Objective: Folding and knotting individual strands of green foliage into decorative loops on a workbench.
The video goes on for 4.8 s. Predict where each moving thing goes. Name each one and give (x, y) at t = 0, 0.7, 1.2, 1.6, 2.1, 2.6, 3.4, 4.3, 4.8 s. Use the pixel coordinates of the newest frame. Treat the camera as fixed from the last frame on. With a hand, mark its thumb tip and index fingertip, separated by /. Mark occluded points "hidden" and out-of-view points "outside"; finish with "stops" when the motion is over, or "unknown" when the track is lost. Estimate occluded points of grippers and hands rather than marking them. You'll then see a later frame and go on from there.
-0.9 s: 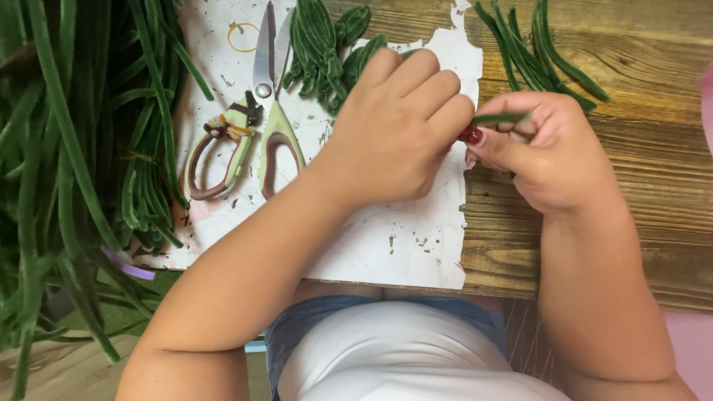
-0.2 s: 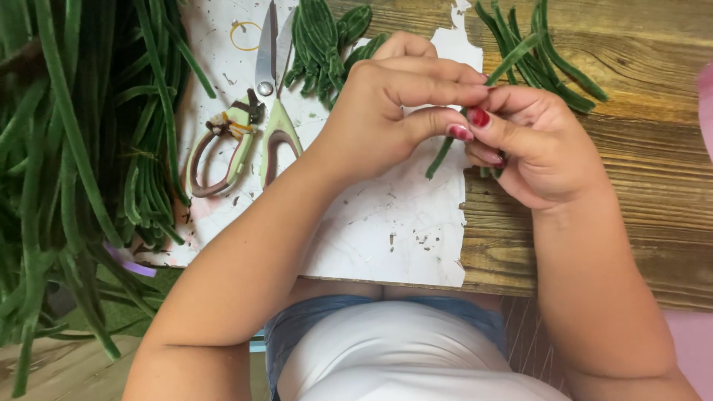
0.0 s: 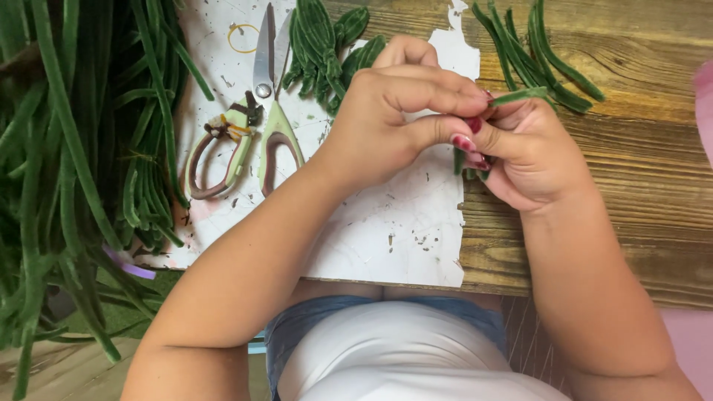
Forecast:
green pipe-cleaner leaf bundle: (474, 139) (481, 150) (453, 126) (447, 125) (445, 117) (475, 114) (513, 115) (523, 108) (540, 104)
left hand: (470, 127)/(480, 97) (461, 107)/(464, 108) (461, 136)/(461, 63) (449, 132)/(433, 134) (465, 127)/(436, 149) (477, 142)/(467, 169) (478, 152)/(461, 109) (469, 138)/(474, 132) (480, 126)/(487, 135)
right hand: (467, 131)/(464, 120) (538, 114)/(477, 107) (460, 125)/(471, 99) (456, 102)/(460, 113) (461, 96)/(464, 108) (498, 78)/(509, 81) (497, 86)/(493, 140) (487, 101)/(492, 144) (539, 82)/(522, 140)

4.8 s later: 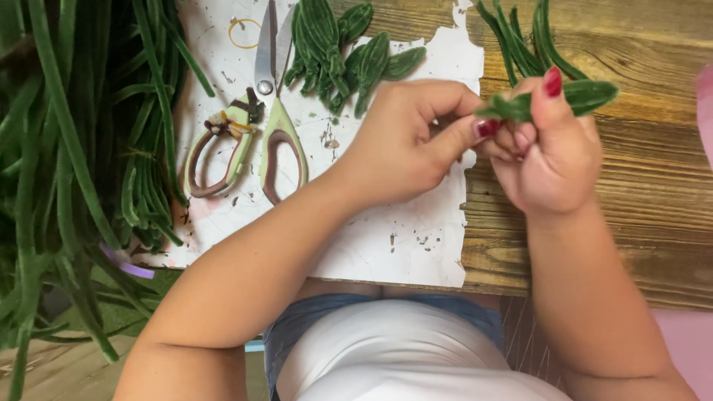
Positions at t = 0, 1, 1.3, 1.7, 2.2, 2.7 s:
green pipe-cleaner leaf bundle: (548, 101) (544, 114) (536, 107) (535, 105) (531, 100) hidden
left hand: (487, 123)/(494, 132) (497, 135)/(498, 132) (477, 101)/(483, 92) (457, 115)/(494, 97) (481, 132)/(471, 163) (395, 53)/(334, 73)
right hand: (548, 79)/(528, 137) (531, 87)/(519, 142) (501, 91)/(503, 137) (514, 83)/(486, 122) (498, 97)/(496, 145) (518, 63)/(532, 51)

